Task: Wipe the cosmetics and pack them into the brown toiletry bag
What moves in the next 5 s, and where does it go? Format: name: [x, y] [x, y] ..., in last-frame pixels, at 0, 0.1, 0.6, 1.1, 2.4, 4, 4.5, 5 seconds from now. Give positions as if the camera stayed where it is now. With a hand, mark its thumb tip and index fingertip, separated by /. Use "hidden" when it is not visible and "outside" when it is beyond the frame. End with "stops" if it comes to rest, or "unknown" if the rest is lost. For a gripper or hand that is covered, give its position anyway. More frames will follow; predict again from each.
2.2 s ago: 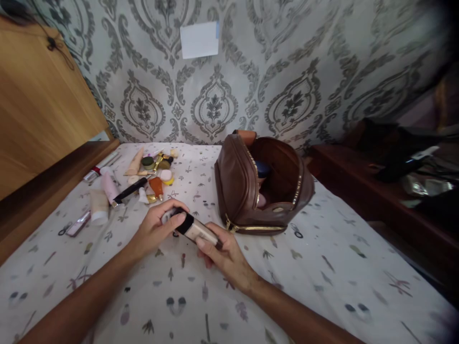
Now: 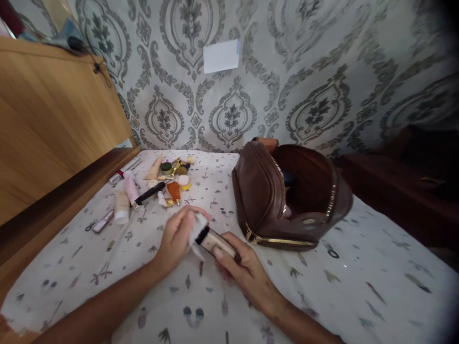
beige foundation bottle with black cap: [215, 245] [213, 232] [222, 225] [232, 249] [225, 237] [306, 183] [306, 188] hidden
white wipe: [197, 232] [187, 227] [217, 246] [219, 255] [203, 239] stops
left hand: [193, 208]/[205, 215] [184, 201]/[197, 202] [218, 230]/[218, 220] [222, 256]/[228, 238] [217, 222]/[211, 226] [214, 223]/[212, 225] [216, 227]/[213, 227] [217, 226]/[213, 228]
right hand: [213, 246]/[218, 257] [217, 240]/[217, 250] [224, 243]/[215, 232] [228, 247]/[233, 232] [229, 245]/[232, 233] [301, 184]/[301, 174] [298, 187]/[302, 177] [287, 183]/[298, 187]

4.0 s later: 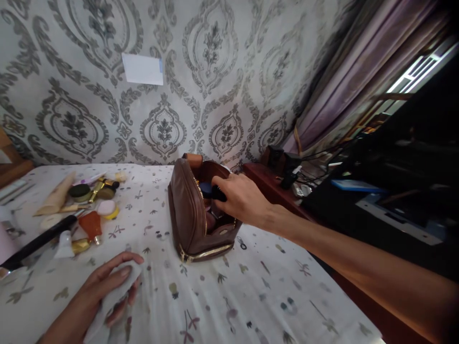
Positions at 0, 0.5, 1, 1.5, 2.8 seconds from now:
beige foundation bottle with black cap: [219, 196] [220, 199] hidden hidden [219, 205]
white wipe: [117, 294] [119, 295] [120, 295] [117, 300] [119, 303]
left hand: [137, 263]/[140, 261] [140, 267]/[141, 263] [140, 267]/[140, 265] [138, 267]/[141, 263] [142, 270]/[145, 269]
right hand: [216, 197]/[216, 189] [215, 199]/[217, 189] [207, 197]/[216, 198] [206, 202]/[215, 197] [225, 207]/[212, 201]

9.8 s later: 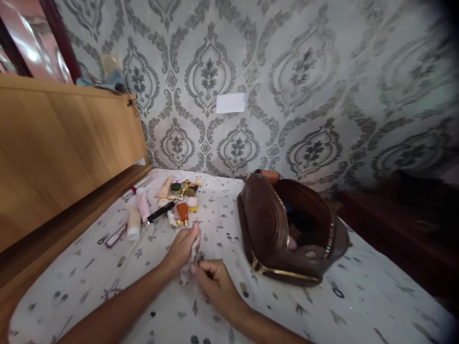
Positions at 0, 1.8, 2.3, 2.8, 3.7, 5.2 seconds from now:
white wipe: [191, 254] [174, 223] [150, 193] hidden hidden hidden
small round jar with dark green lid: [176, 188] [176, 188] [176, 188] [181, 197] [196, 223] [198, 226]
left hand: [200, 221]/[197, 246] [193, 198]/[186, 204] [164, 174]/[162, 176] [180, 186]/[176, 181] [198, 230]/[196, 220] unknown
right hand: [190, 264]/[208, 285] [195, 276]/[217, 295] [192, 271]/[214, 290] [192, 270]/[213, 289] [204, 257]/[206, 244] [202, 259]/[200, 262]

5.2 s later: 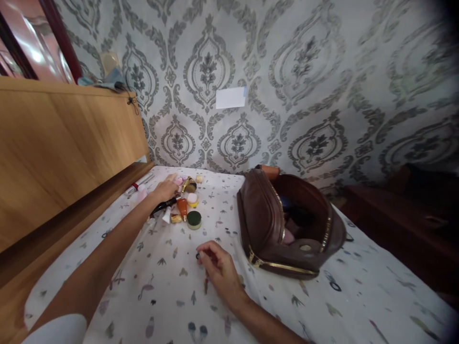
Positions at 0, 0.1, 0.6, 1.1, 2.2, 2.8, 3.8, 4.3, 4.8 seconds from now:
white wipe: hidden [163, 210] [167, 207] [182, 233] [157, 214] [203, 244] [179, 226] [179, 220] [199, 243]
black cosmetic tube: [166, 204] [166, 204] [166, 204] [166, 204] [180, 212] hidden [196, 236] [194, 229] [200, 217]
slim beige concealer tube with metallic cap: hidden [175, 195] [182, 197] [202, 232] [169, 246] stops
right hand: [200, 252]/[198, 255] [199, 252]/[197, 255] [201, 248]/[199, 242] [204, 244]/[203, 246] [209, 240]/[212, 229] [207, 242]/[206, 241] [211, 239]/[211, 243] [201, 247]/[202, 243] [200, 252]/[200, 249]

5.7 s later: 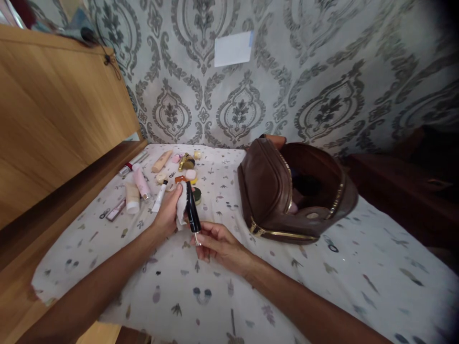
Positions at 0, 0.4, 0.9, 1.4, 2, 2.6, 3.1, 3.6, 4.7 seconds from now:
white wipe: [181, 204] [203, 220] [200, 217] [252, 185] [341, 131] [324, 152] [332, 149] [319, 149] [173, 187]
black cosmetic tube: [192, 210] [221, 192] [230, 209] [270, 189] [349, 149] [326, 167] [342, 165] [334, 161] [328, 169]
left hand: [185, 182]/[193, 193] [211, 215]/[213, 203] [209, 214]/[207, 208] unknown
right hand: [196, 235]/[189, 230] [207, 221]/[203, 206] [215, 224]/[204, 198] [214, 226]/[203, 211] [216, 236]/[197, 217] [218, 239]/[196, 221] [212, 241]/[195, 223] [215, 243]/[196, 225] [215, 215]/[208, 214]

